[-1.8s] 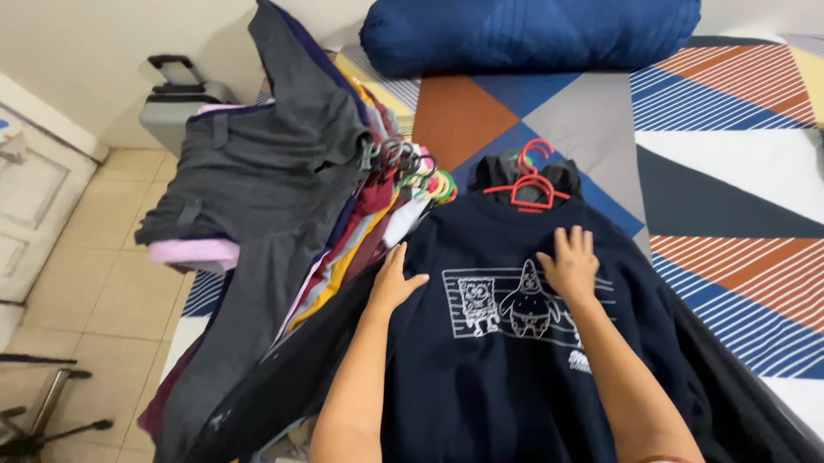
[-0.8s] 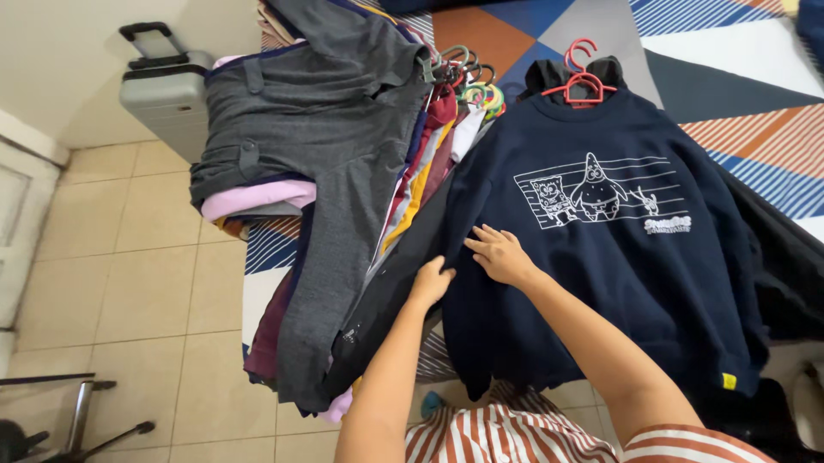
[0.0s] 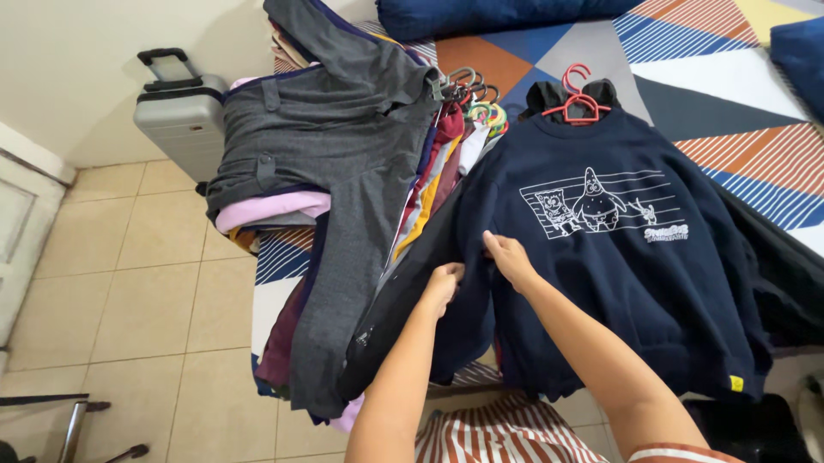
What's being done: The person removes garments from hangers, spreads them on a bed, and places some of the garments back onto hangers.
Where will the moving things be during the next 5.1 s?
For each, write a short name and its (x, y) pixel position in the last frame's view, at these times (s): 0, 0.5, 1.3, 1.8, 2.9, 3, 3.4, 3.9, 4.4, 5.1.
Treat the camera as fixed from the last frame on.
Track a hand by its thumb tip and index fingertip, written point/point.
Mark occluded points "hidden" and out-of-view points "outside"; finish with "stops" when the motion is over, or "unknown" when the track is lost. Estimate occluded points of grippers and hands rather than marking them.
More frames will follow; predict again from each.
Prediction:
navy cartoon-print sweatshirt on a red hanger: (603, 242) (620, 264) (609, 280) (614, 286) (602, 253) (611, 254) (633, 267) (622, 272) (583, 289) (590, 258)
left hand: (462, 266)/(468, 271) (463, 303)/(465, 302) (444, 308)/(425, 291) (384, 334)/(387, 326) (524, 242)/(523, 210) (541, 236)/(541, 205) (581, 188)/(577, 156) (567, 177)/(568, 132) (628, 189)/(648, 159) (724, 231)/(736, 228)
right hand: (484, 232)/(480, 240) (475, 253)/(463, 243) (452, 211)/(451, 210) (453, 225)/(454, 196) (613, 229)/(638, 199) (635, 228)/(662, 201) (712, 219)/(733, 198) (732, 237)/(747, 232) (746, 289)/(762, 304) (747, 387)/(743, 368)

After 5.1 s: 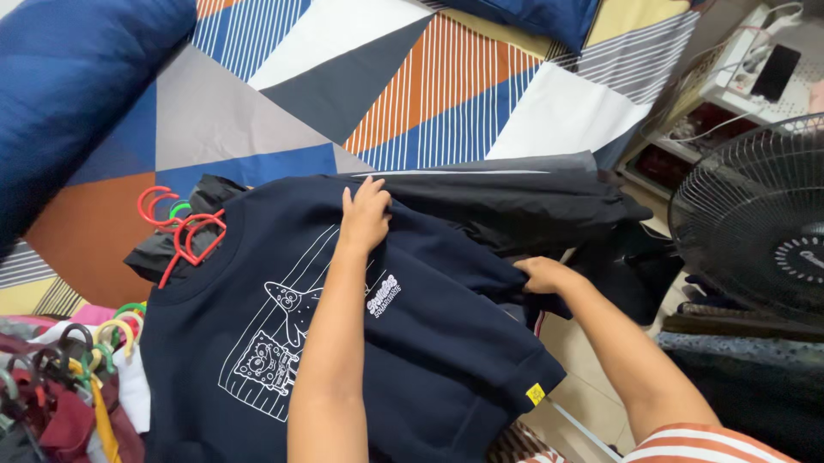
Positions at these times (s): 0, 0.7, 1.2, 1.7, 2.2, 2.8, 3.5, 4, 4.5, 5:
navy cartoon-print sweatshirt on a red hanger: (341, 332) (330, 340) (354, 356) (331, 348) (346, 355) (344, 391) outside outside outside outside
left hand: (383, 215)/(386, 204) (363, 227)/(341, 193) (281, 272)/(254, 254) (218, 336)/(143, 327) (177, 339)/(143, 326) (371, 437)/(338, 411) outside outside outside outside
right hand: (524, 290)/(511, 270) (569, 234)/(547, 200) (418, 203)/(403, 186) (272, 264)/(239, 257) (258, 245)/(260, 247) (415, 383)/(389, 362) (547, 448)/(528, 414) (526, 462)/(505, 451) (493, 447)/(477, 423) outside

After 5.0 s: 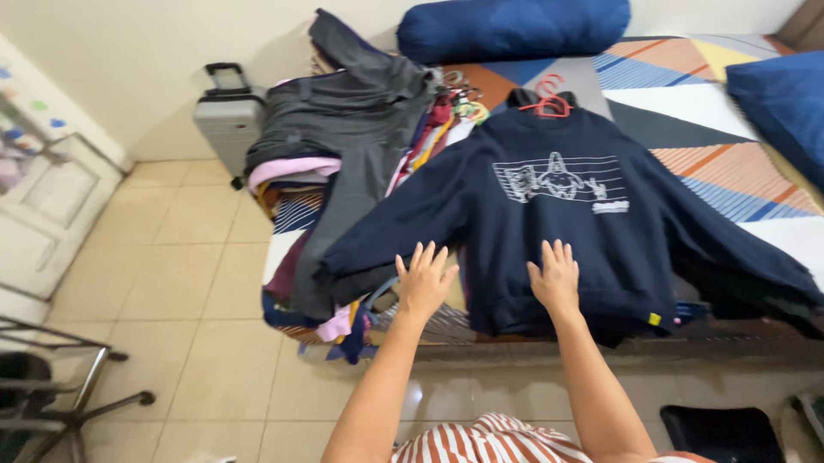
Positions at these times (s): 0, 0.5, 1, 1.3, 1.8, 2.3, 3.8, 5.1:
left hand: (457, 270)/(445, 250) (367, 260)/(349, 234) (389, 253)/(380, 222) (460, 264)/(456, 231) (631, 358)/(646, 322) outside outside outside
right hand: (532, 265)/(547, 241) (415, 261)/(432, 225) (437, 260)/(458, 223) (503, 275)/(535, 242) (660, 381)/(729, 378) outside outside outside

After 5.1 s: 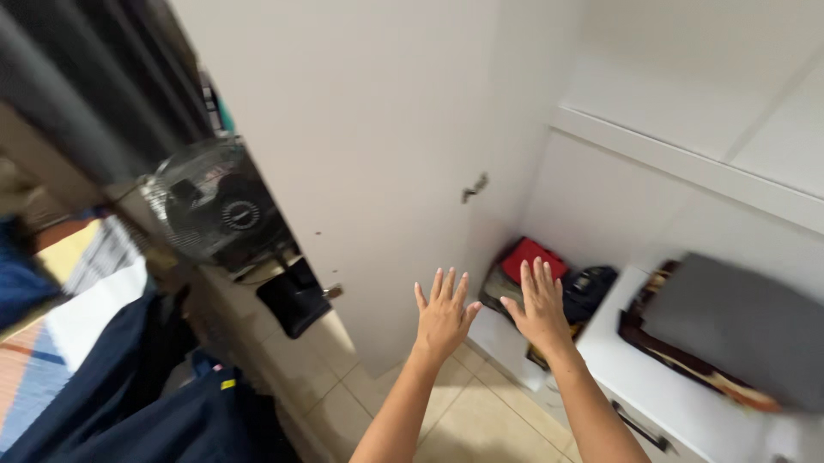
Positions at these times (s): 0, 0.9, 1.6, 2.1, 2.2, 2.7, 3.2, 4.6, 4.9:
navy cartoon-print sweatshirt on a red hanger: (148, 424) (148, 424) (148, 424) (148, 424) (148, 424) outside outside (397, 348) (474, 334)
left hand: (479, 305)/(463, 275) (271, 439)/(228, 441) outside outside outside outside outside (281, 295)/(271, 289) (383, 256)/(376, 249)
right hand: (502, 298)/(525, 261) (289, 389)/(269, 355) outside outside outside outside outside (443, 250)/(439, 244) (568, 251)/(567, 252)

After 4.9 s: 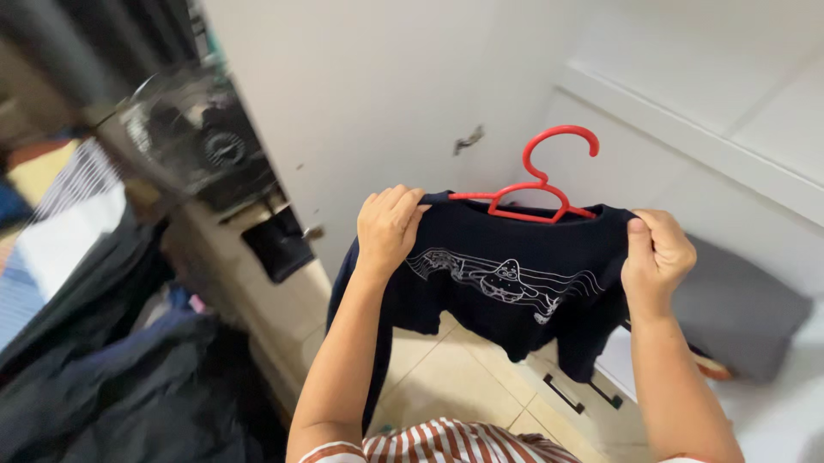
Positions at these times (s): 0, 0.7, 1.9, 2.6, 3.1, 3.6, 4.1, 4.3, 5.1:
navy cartoon-print sweatshirt on a red hanger: (498, 296) (605, 322) outside outside outside outside stops
left hand: (428, 203)/(421, 195) (654, 174)/(658, 165) outside outside outside outside outside outside (616, 294)/(624, 264)
right hand: (630, 214)/(627, 215) outside unknown

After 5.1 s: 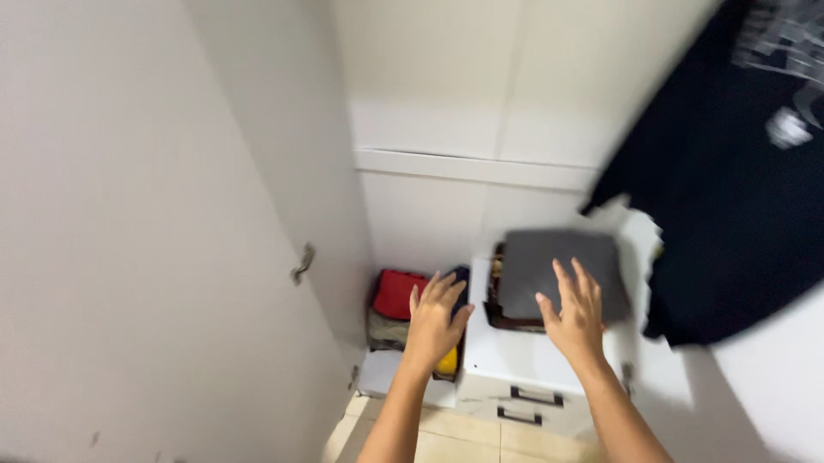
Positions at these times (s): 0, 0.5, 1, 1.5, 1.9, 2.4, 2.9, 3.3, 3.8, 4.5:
left hand: (469, 306)/(460, 281) (311, 411)/(287, 391) outside outside outside unknown
right hand: (539, 296)/(555, 263) (360, 342)/(349, 306) outside outside outside unknown

